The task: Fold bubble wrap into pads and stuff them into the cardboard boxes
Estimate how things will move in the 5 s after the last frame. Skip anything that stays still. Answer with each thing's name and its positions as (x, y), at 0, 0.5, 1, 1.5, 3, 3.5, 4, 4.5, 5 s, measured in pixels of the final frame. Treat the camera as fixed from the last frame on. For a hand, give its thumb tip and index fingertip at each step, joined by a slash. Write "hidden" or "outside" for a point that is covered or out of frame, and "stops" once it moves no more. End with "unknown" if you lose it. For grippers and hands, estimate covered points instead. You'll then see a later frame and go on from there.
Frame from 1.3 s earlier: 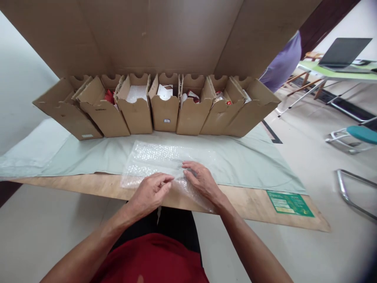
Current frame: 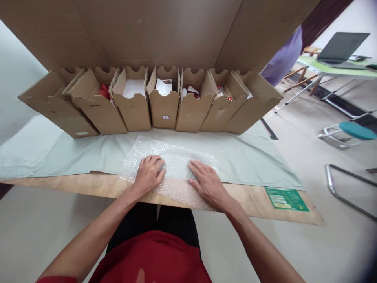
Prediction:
left hand: (162, 169)/(164, 163) (162, 168)/(165, 162) (163, 170)/(167, 166) (183, 176)/(181, 160) (146, 175)/(147, 165) (148, 178)/(148, 166) (149, 178)/(149, 166) (149, 178)/(149, 166) (156, 178)/(160, 170)
right hand: (189, 177)/(187, 165) (173, 171)/(173, 158) (194, 164)/(194, 152) (195, 164)/(195, 153) (202, 186)/(197, 179) (192, 189)/(190, 182) (189, 193)/(188, 183) (191, 195)/(187, 190) (194, 182)/(192, 186)

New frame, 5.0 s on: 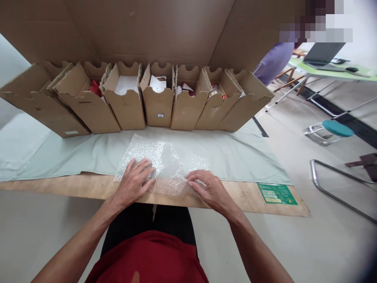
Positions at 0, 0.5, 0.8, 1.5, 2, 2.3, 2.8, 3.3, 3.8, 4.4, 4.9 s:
clear bubble wrap sheet: (164, 165) (163, 165) (164, 165) (166, 166) (179, 165) (178, 168) (177, 172) (178, 173) (179, 171) (172, 164) (170, 173)
left hand: (151, 177)/(156, 169) (165, 193)/(165, 171) (155, 182)/(167, 172) (159, 169)/(164, 173) (147, 174)/(152, 174) (136, 173)/(139, 174) (132, 180)/(138, 174) (141, 159)/(137, 163) (141, 156)/(136, 153) (132, 141)/(132, 139) (144, 135)/(146, 135)
right hand: (190, 180)/(188, 184) (189, 177)/(187, 181) (190, 177)/(189, 182) (179, 201)/(178, 178) (220, 181)/(216, 175) (220, 185)/(212, 172) (222, 182)/(216, 182) (223, 181)/(224, 187) (218, 175)/(220, 172) (210, 177)/(211, 166) (197, 192)/(190, 177)

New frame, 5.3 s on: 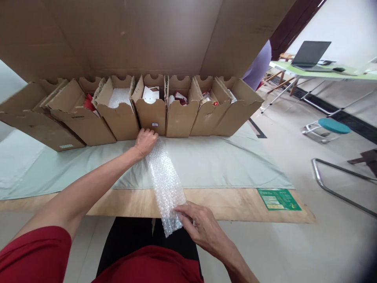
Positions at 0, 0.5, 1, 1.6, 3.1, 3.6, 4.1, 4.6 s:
clear bubble wrap sheet: (166, 183) (166, 185) (165, 184) (164, 184) (155, 172) (156, 171) (159, 174) (159, 174)
left hand: (153, 139)/(155, 140) (164, 174)/(164, 160) (160, 158)/(158, 146) (166, 189)/(168, 171) (147, 192)/(149, 181) (147, 194)/(148, 182) (147, 191)/(150, 188) (151, 195)/(154, 186)
right hand: (182, 215)/(172, 212) (181, 214)/(172, 216) (182, 214)/(172, 212) (182, 215)/(173, 215) (168, 185)/(167, 177) (171, 201)/(166, 194) (169, 192)/(167, 182) (168, 191)/(163, 185)

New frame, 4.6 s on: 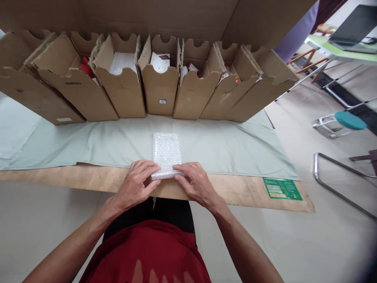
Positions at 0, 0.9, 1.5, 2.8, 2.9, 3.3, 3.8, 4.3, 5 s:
clear bubble wrap sheet: (167, 156) (170, 160) (169, 160) (170, 159) (169, 160) (166, 163) (158, 168) (157, 169) (156, 171)
left hand: (157, 176)/(160, 168) (158, 164)/(159, 159) (161, 167)/(161, 148) (154, 167)/(149, 154) (154, 167)/(150, 156) (153, 164)/(145, 153) (156, 169)/(150, 153) (165, 174)/(156, 158) (165, 177)/(159, 165)
right hand: (175, 174)/(170, 167) (181, 170)/(179, 158) (182, 166)/(176, 160) (179, 164)/(177, 161) (178, 164)/(176, 161) (174, 169)/(173, 164) (165, 180)/(162, 176) (164, 184)/(161, 184) (164, 186)/(160, 181)

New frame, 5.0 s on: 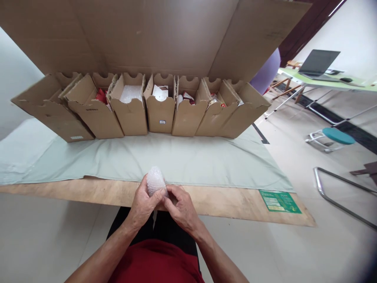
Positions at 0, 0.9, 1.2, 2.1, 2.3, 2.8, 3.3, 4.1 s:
clear bubble wrap sheet: (156, 182) (159, 184) (159, 184) (170, 186) (169, 178) (167, 177) (168, 172) (174, 168)
cardboard box with red snack packets: (54, 109) (54, 109) (54, 109) (54, 109) (54, 109) (54, 109) (54, 109) (79, 146)
left hand: (165, 188)/(160, 178) (166, 190)/(159, 174) (166, 189)/(158, 173) (171, 195)/(160, 169) (163, 185)/(157, 166) (159, 187)/(158, 166) (66, 118)/(59, 97) (104, 134)/(99, 142)
right hand: (164, 197)/(160, 193) (166, 200)/(169, 204) (166, 199)/(164, 197) (172, 186)/(171, 169) (176, 177)/(175, 163) (171, 169)/(170, 166) (173, 164)/(173, 163) (178, 161)/(179, 159)

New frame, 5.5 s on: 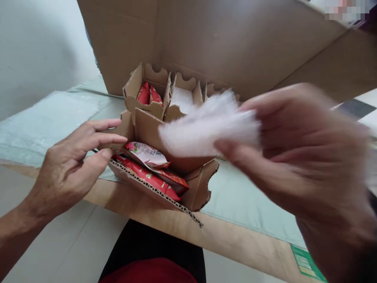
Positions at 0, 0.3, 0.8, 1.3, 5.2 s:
clear bubble wrap sheet: (209, 128) (188, 160) (174, 165) (185, 167) (185, 167)
cardboard box with red snack packets: (162, 169) (158, 169) (163, 165) (160, 167) (96, 113)
left hand: (112, 146)/(129, 142) (113, 146)/(132, 143) (116, 144)/(135, 143) (100, 148)/(108, 133) (66, 96)/(87, 104)
right hand: (219, 141)/(222, 131) (189, 154)/(197, 158) (174, 163)/(178, 168) (229, 201)/(228, 183) (122, 162)/(124, 134)

